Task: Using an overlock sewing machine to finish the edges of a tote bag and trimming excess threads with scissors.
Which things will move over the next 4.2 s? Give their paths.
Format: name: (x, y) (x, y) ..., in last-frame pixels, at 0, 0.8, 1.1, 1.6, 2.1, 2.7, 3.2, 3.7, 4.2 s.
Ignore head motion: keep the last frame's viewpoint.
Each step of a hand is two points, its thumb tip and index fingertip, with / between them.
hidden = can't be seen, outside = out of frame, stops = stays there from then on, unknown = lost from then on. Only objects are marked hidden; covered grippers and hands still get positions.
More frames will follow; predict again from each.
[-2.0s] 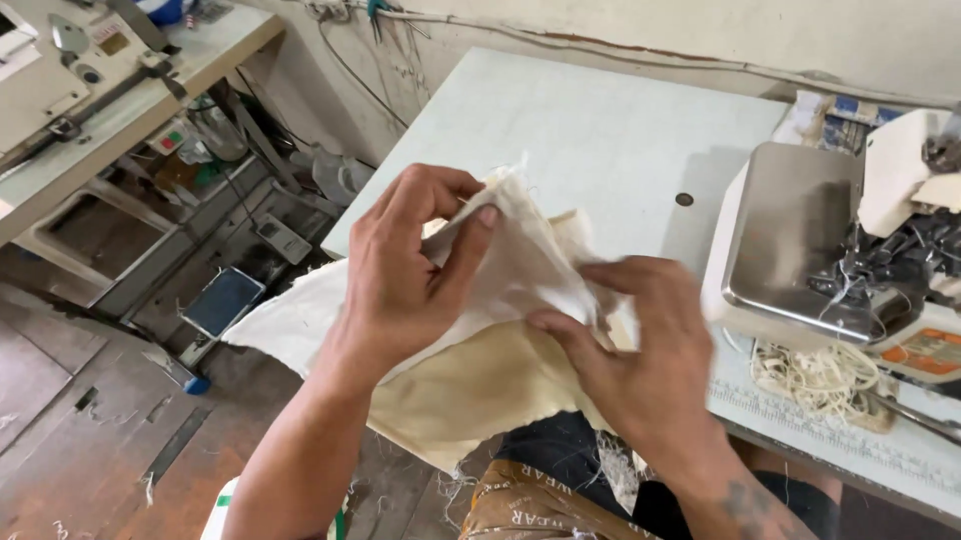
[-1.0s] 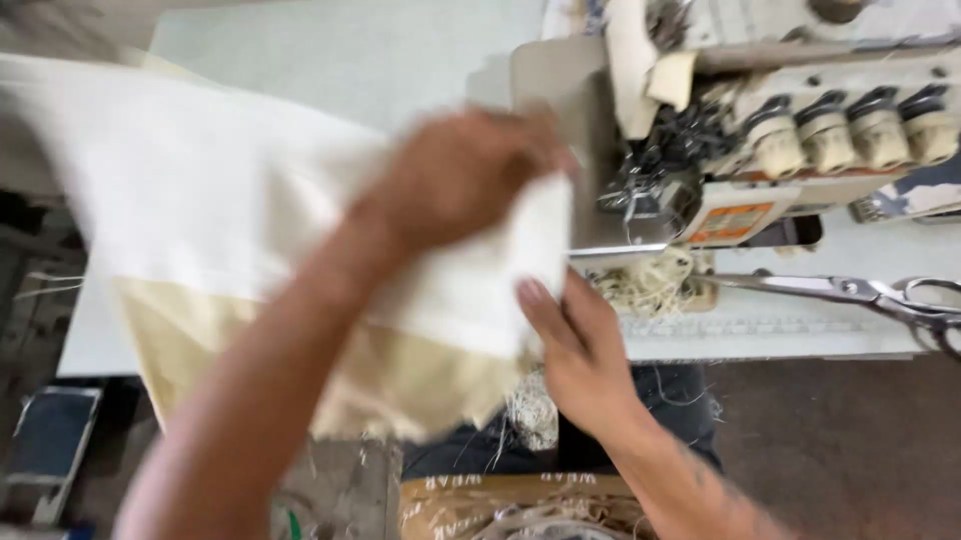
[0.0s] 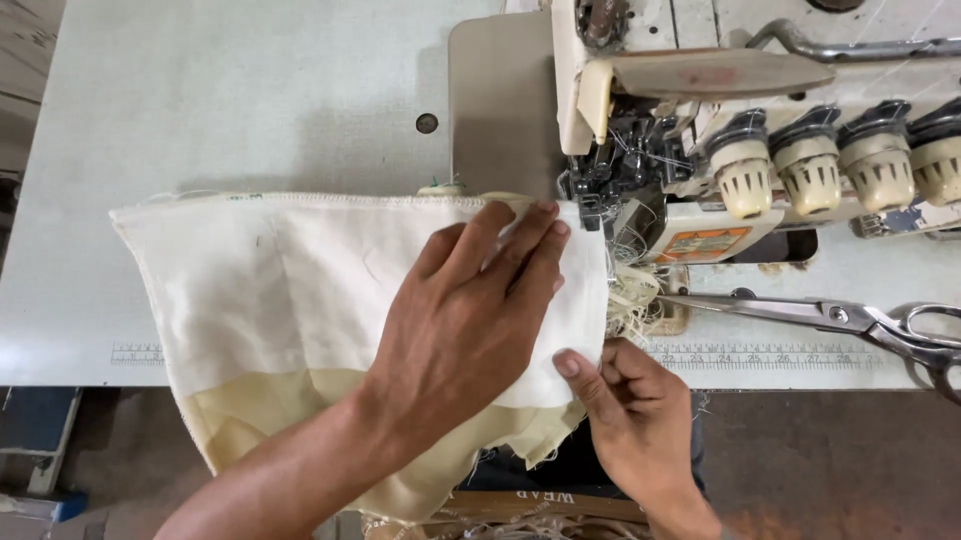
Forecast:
cream tote bag with green handles: (360, 337) (376, 314) (393, 286) (380, 240) (402, 186) (422, 137) (310, 271) (229, 278) (157, 363)
large metal scissors: (841, 315) (841, 315) (841, 315) (841, 315) (841, 315) (841, 315) (731, 307) (745, 351) (769, 349)
left hand: (554, 270)/(555, 221) (559, 186)/(552, 131) (551, 96)/(530, 83) (523, 94)/(524, 9) (543, 46)/outside outside/(468, 0) (188, 127)/(229, 106) (115, 188)/(63, 165) (75, 352)/(115, 323)
right hand: (565, 357)/(604, 402) (582, 320)/(580, 331) (582, 316)/(594, 351) (579, 343)/(582, 366) (582, 293)/(586, 331) (647, 315)/(656, 308) (692, 333)/(737, 337) (575, 324)/(608, 284) (684, 349)/(696, 314)

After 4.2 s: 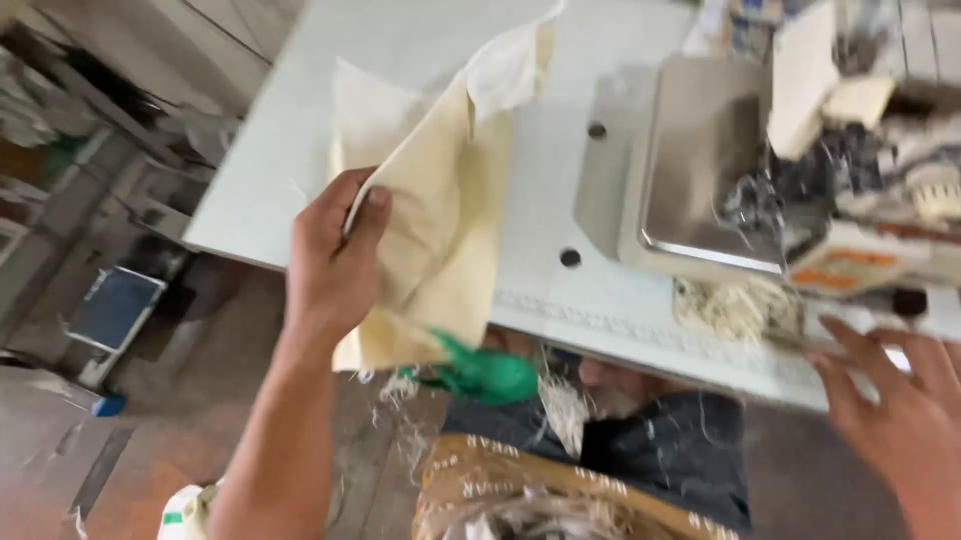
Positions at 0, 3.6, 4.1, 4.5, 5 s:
cream tote bag with green handles: (420, 218) (494, 239) (590, 255) (591, 266) (586, 266)
large metal scissors: (886, 357) (959, 345) stops
left hand: (385, 186)/(400, 180) (658, 128)/(669, 129) (769, 154)/(769, 138) (745, 225)/(753, 181) (752, 213)/(749, 173)
right hand: (803, 344)/(821, 315) (626, 222)/(627, 235) (709, 278)/(744, 214) (729, 296)/(781, 243) (730, 298)/(730, 301)

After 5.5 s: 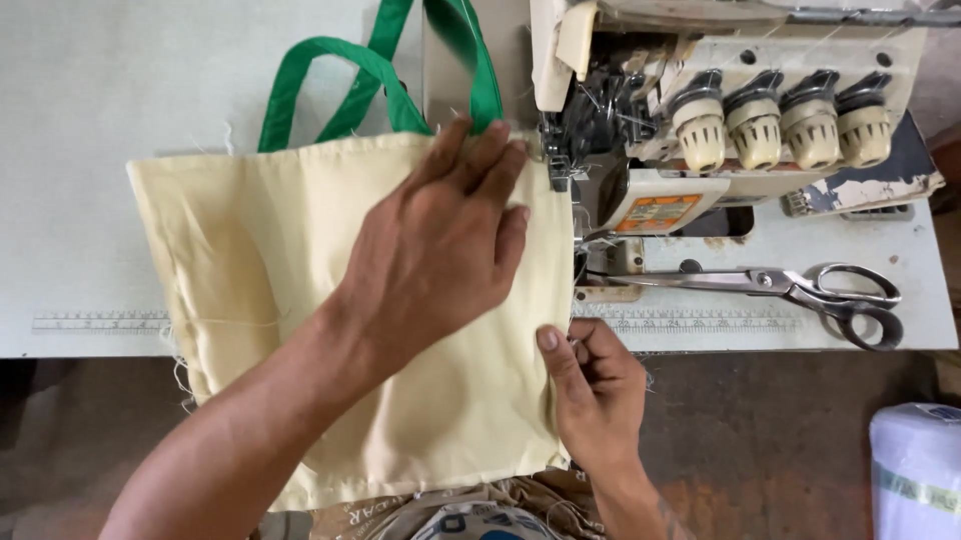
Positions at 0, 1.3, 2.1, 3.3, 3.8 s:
cream tote bag with green handles: (360, 315) (427, 252) (391, 206) (382, 149) (356, 94)
left hand: (527, 213)/(522, 144) (517, 28)/outside (518, 14)/outside (499, 232)/(525, 237) (486, 197)/(542, 174)
right hand: (547, 335)/(549, 350) (565, 256)/(542, 234) (544, 289)/(590, 340) (565, 230)/(551, 278) (629, 256)/(626, 265)

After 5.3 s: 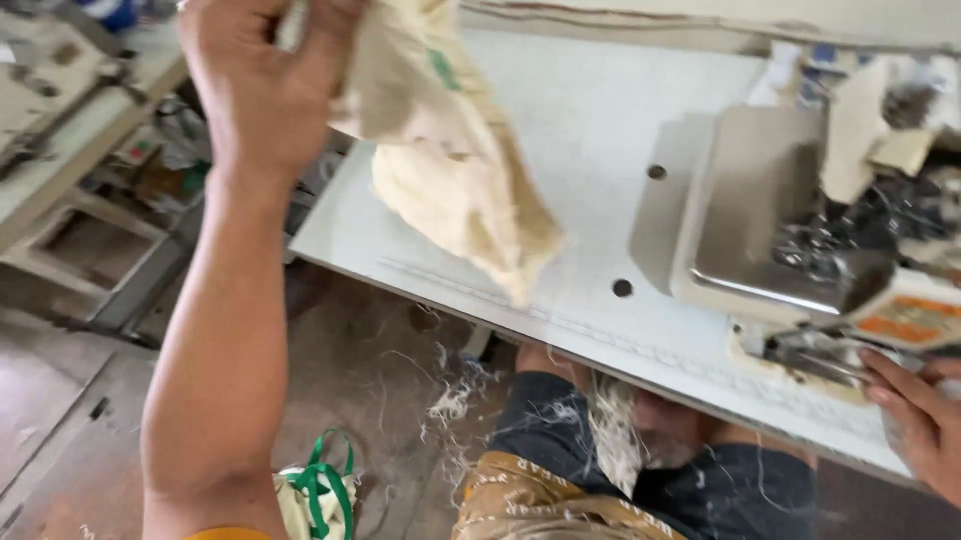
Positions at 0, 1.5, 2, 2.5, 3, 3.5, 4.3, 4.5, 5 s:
cream tote bag with green handles: (451, 158) (561, 269) (648, 283) (646, 279) (649, 272) (641, 286) (655, 254) (648, 247) (661, 241)
large metal scissors: (886, 375) outside stops
left hand: outside/(347, 10) (779, 249)/(774, 268) (870, 225)/(814, 211) (794, 270)/(825, 270) (798, 270)/(817, 251) (808, 286)/(817, 246) (806, 178)/(815, 147) (814, 157)/(828, 128) (685, 365)/(823, 377)
right hand: (877, 387)/(864, 344) (739, 281)/(733, 303) (798, 317)/(847, 310) (786, 349)/(824, 287) (772, 353)/(822, 331) (776, 371)/(768, 388) (809, 320)/(807, 355) (792, 343)/(805, 350) (816, 368)/(760, 322)

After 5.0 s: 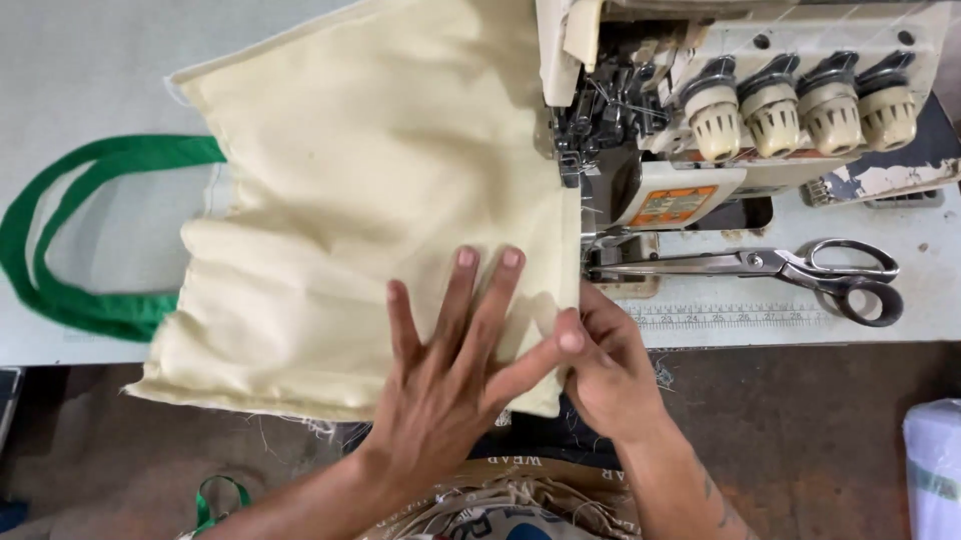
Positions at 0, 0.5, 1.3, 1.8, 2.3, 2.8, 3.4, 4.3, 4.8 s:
cream tote bag with green handles: (375, 218) (380, 204) (382, 168) (360, 137) (317, 102) (257, 284) (270, 353) outside outside
large metal scissors: (763, 264) (763, 264) (763, 264) (763, 264) (756, 268) (670, 257) (712, 283) outside outside
left hand: (469, 339)/(578, 334) (517, 317)/(546, 272) (540, 340)/(549, 299) (488, 253)/(543, 223) (489, 176)/(536, 145) (515, 328)/(452, 231) (365, 211)/(366, 205) outside unknown
right hand: (566, 331)/(518, 276) (556, 283)/(536, 290) (562, 298)/(590, 344) (568, 218)/(557, 283) (643, 292)/(684, 239) (637, 281)/(696, 279) (670, 292)/(648, 252) outside outside/(87, 521)

